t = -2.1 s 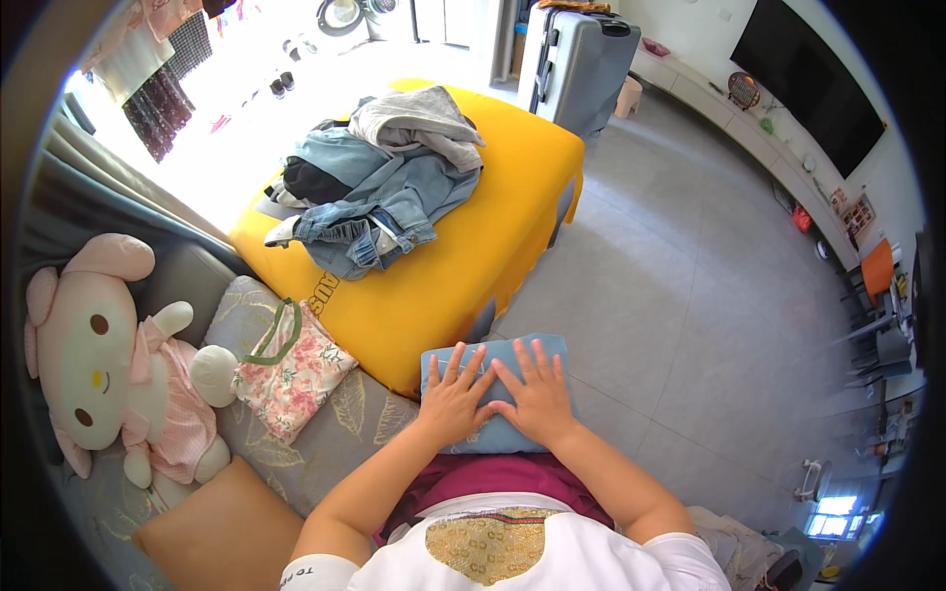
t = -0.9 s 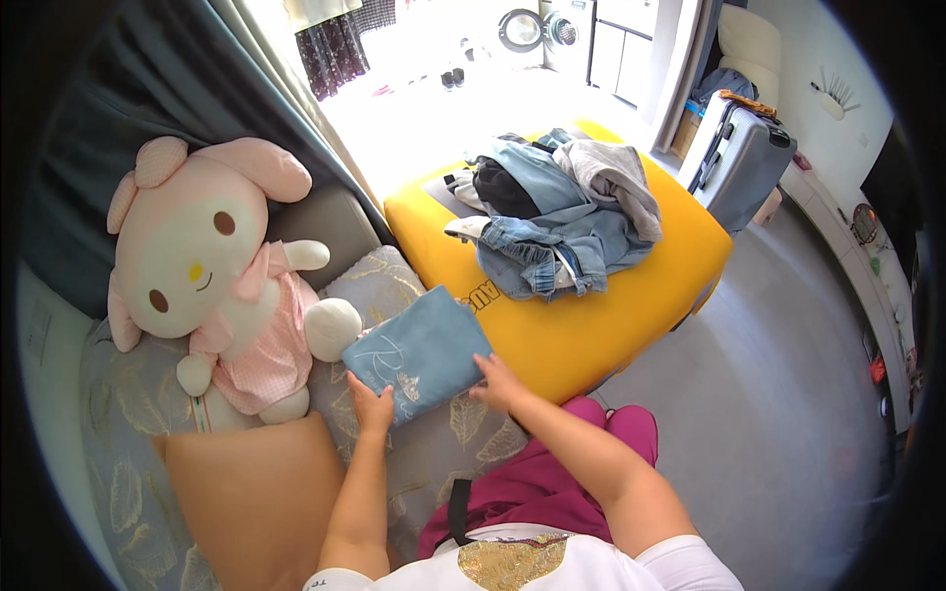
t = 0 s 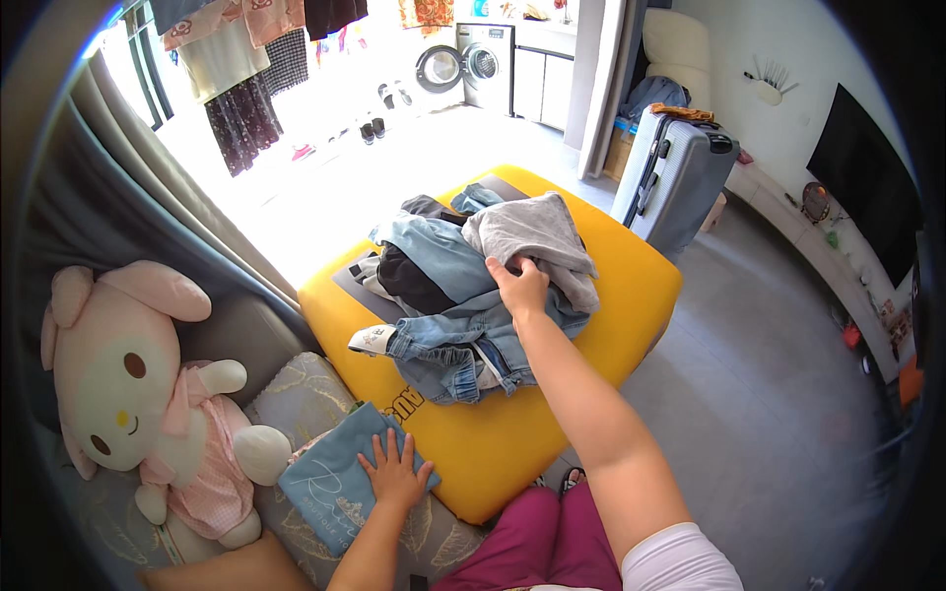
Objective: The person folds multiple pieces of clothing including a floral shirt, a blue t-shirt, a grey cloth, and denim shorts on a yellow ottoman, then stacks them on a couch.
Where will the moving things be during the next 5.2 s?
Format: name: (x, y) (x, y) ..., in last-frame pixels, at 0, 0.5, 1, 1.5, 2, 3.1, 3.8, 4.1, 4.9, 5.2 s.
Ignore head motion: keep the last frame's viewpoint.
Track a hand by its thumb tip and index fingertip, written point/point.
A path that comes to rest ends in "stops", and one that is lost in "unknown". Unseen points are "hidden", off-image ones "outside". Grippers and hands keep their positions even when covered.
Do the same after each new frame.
grey cloth: (532, 241) (627, 244) (661, 500) (629, 487) (589, 548) (655, 431) (622, 518) (569, 548) (568, 530) (536, 525)
left hand: (432, 464)/(408, 437) (447, 444)/(413, 409) (493, 444)/(512, 434) (414, 493)/(445, 461) (438, 532)/(429, 513) (478, 378)/(499, 328) (406, 542)/(404, 539) outside (577, 587)/(582, 552) outside
right hand: (493, 260)/(515, 262) (764, 182)/(726, 152) (838, 403)/(820, 381) (788, 511)/(770, 495) (734, 549)/(722, 547) (798, 456)/(799, 430) (769, 533)/(779, 530) outside/(677, 587) (657, 562)/(667, 555) outside/(464, 586)

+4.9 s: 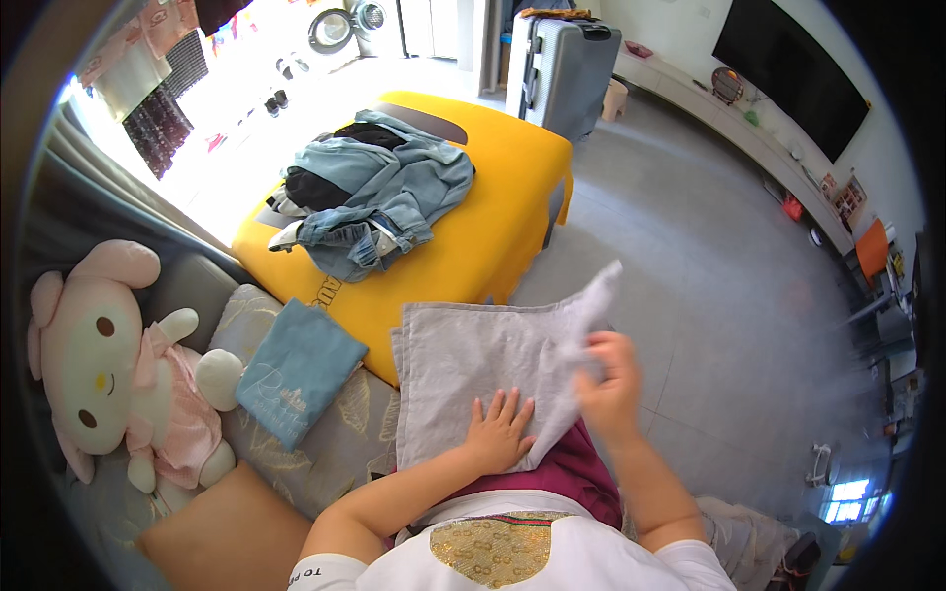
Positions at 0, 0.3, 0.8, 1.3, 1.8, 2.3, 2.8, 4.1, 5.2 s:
grey cloth: (495, 369) (462, 371) (467, 377) (453, 384) (458, 391) (452, 353) (457, 337) (490, 414) (291, 370)
left hand: (533, 441)/(526, 401) (515, 491)/(523, 476) (430, 364)/(427, 373) (409, 349)/(395, 344) (421, 368)/(423, 376) (406, 353)/(428, 333) (389, 318)/(417, 316) (440, 417)/(404, 396) (275, 388)/(235, 370)
right hand: (585, 371)/(588, 357) (419, 457)/(410, 449) (425, 468)/(422, 462) (427, 493)/(419, 488) (483, 346)/(500, 332) (523, 285)/(491, 295) (541, 252)/(516, 249) (544, 404)/(570, 376) (342, 391)/(329, 346)

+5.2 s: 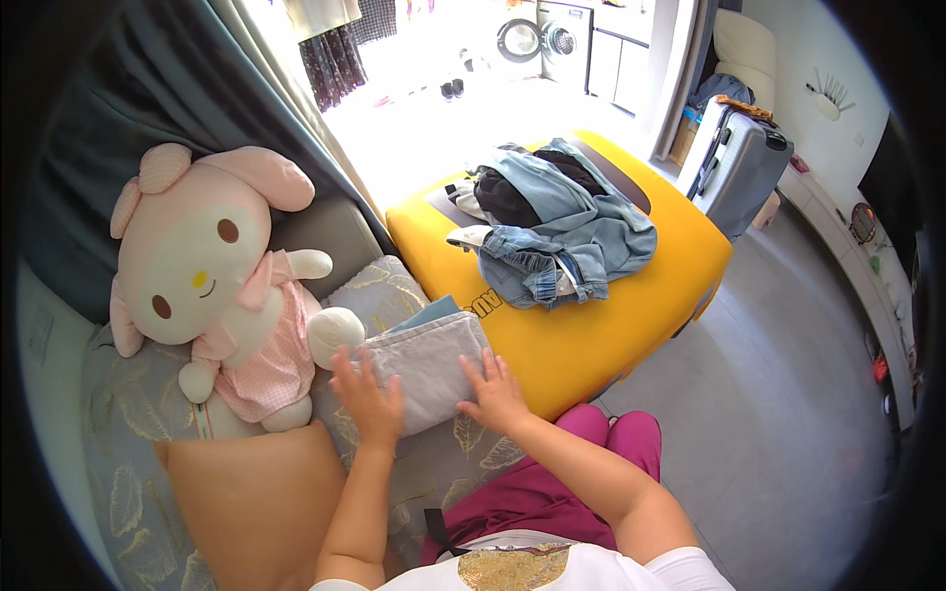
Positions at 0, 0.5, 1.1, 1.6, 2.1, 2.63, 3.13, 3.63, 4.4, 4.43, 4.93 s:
light blue jeans: (565, 236) (565, 236) (565, 236) (602, 272) (620, 272) (596, 296) (631, 327) (674, 332) (714, 269) (714, 269) (704, 336)
left hand: (398, 379)/(366, 347) (444, 387)/(422, 356) (512, 272)/(505, 265) (617, 418)/(621, 406) (598, 385)/(601, 349) (543, 330)/(554, 313) (565, 448)/(544, 398) (633, 461)/(630, 421) (661, 89)/(661, 52) (646, 97)/(654, 68) (620, 153)/(603, 185)
right hand: (460, 406)/(466, 359) (475, 425)/(461, 385) (502, 396)/(504, 370) (646, 314)/(605, 311) (663, 314)/(622, 274) (619, 377)/(622, 364) (767, 365)/(765, 354) (815, 389)/(811, 374) unknown

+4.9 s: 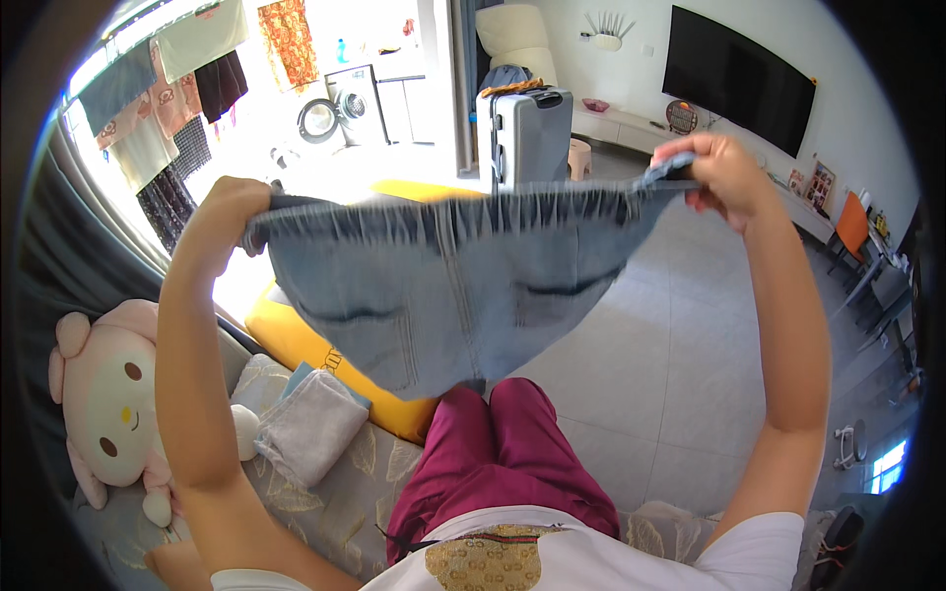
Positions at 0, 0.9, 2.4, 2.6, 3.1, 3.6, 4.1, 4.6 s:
light blue jeans: (461, 281) (458, 394) (459, 382) stops
left hand: (265, 210)/(265, 230) (399, 493)/(406, 465) (481, 450)/(476, 438) (472, 448)/(471, 437) (469, 452)/(470, 444) (469, 451)/(470, 445) (475, 456)/(484, 441) (474, 464)/(486, 455)
right hand: (690, 175)/(659, 157) (575, 466)/(570, 453) (490, 439)/(483, 426) (487, 440)/(485, 430) (490, 451)/(484, 435) (491, 447)/(490, 439) (495, 454)/(495, 451) (492, 472)/(496, 470)

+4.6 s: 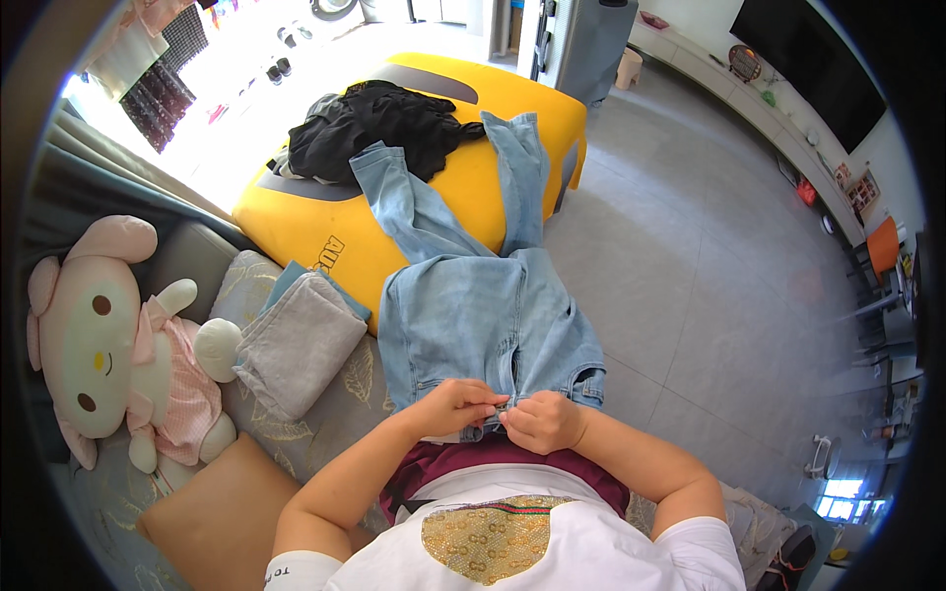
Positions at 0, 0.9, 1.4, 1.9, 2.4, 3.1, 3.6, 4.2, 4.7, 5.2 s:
light blue jeans: (482, 312) (485, 320) (481, 320) (476, 316) (448, 132) (449, 176) (435, 183) (426, 220) (440, 127) (401, 296)
left hand: (492, 410)/(507, 401) (418, 445)/(424, 410) (367, 434)/(383, 416) (372, 416)/(390, 395) (248, 77)/(262, 83) (251, 165)/(290, 83) (246, 163)/(223, 157) (262, 171)/(266, 138) (217, 85)/(200, 84) (315, 142)/(355, 127)
right hand: (514, 426)/(519, 425) (602, 420)/(602, 386) (600, 433)/(583, 418) (593, 399)/(573, 391) (642, 12)/(653, 4) (651, 52)/(630, 48) (678, 49)/(675, 46) (601, 205)/(588, 53) (652, 39)/(644, 21) (439, 231)/(409, 199)

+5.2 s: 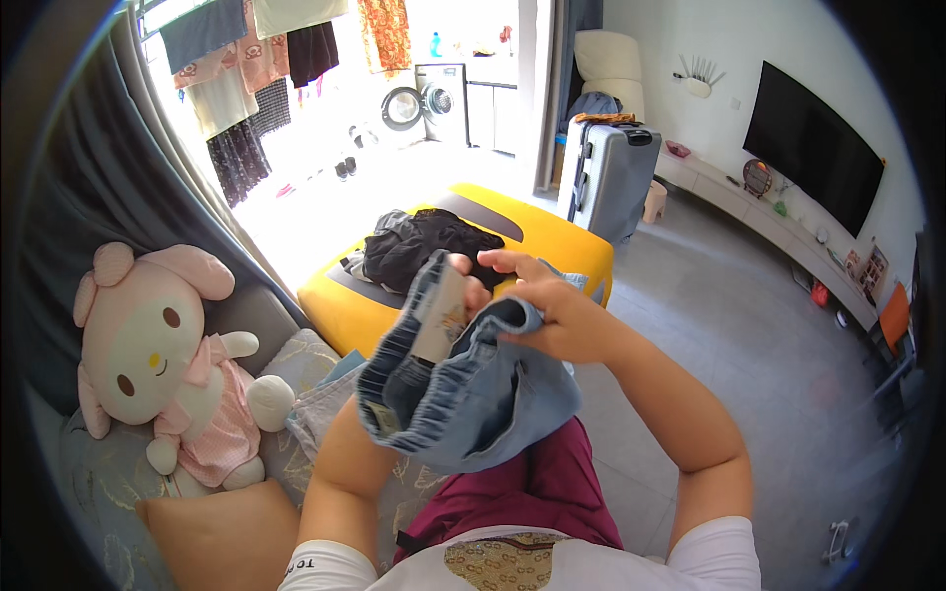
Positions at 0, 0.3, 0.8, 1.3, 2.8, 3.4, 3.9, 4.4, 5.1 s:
light blue jeans: (473, 377) (493, 355) (545, 219) (667, 262) (597, 399) (627, 165) (506, 313) (493, 336) (499, 313)
left hand: (427, 271)/(454, 267) (493, 272)/(506, 259) (463, 308)/(476, 322) (583, 279)/(594, 294) (520, 404)/(512, 407) (496, 120)/(498, 120) (443, 366)/(450, 377) (427, 447)/(433, 443) (441, 459)/(450, 462)
right hand: (503, 340)/(489, 319) (510, 291)/(503, 255) (623, 86)/(619, 69) (772, 188)/(771, 171) (647, 320)/(643, 313) (709, 209)/(722, 196) (517, 435)/(518, 425) (523, 388)/(518, 380) (536, 296)/(539, 305)

